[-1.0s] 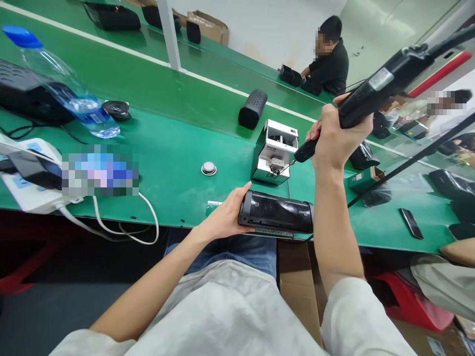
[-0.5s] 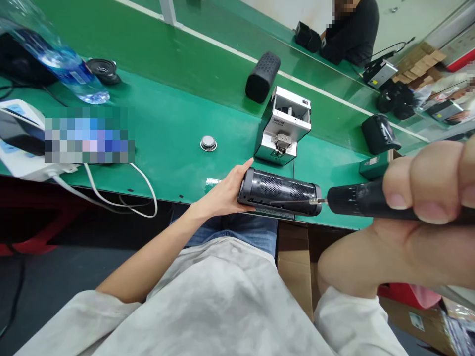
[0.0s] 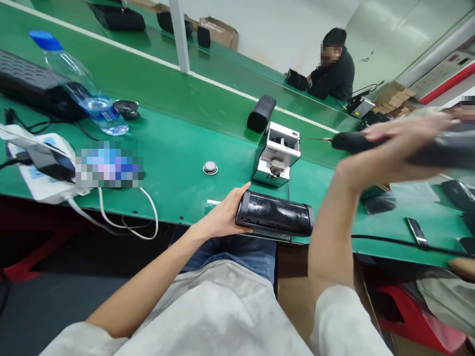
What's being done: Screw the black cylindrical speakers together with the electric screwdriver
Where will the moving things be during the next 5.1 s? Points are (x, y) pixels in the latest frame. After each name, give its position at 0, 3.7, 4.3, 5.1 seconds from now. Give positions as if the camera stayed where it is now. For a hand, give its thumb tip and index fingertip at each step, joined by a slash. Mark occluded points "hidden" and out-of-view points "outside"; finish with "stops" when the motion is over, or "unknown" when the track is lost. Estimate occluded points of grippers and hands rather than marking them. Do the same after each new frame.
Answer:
black electric screwdriver: (401, 145) (421, 176) (364, 98) (373, 109)
black cylindrical speaker: (275, 215) (264, 212) (273, 214) (274, 214)
left hand: (250, 231)/(249, 183) (258, 225)/(258, 185) (248, 228)/(250, 183) (249, 229)/(251, 182)
right hand: (414, 97)/(397, 114) (337, 193)/(372, 176) (332, 92)/(335, 103) (347, 91)/(350, 105)

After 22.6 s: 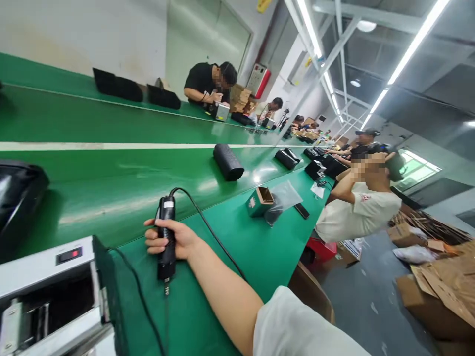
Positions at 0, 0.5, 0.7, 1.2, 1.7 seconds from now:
black electric screwdriver: (166, 237) (168, 253) (170, 250) (172, 248) (171, 245)
right hand: (151, 220)/(146, 231) (148, 221)/(152, 235) (150, 234)/(152, 235) (159, 248)/(154, 239) (158, 242)/(153, 234)

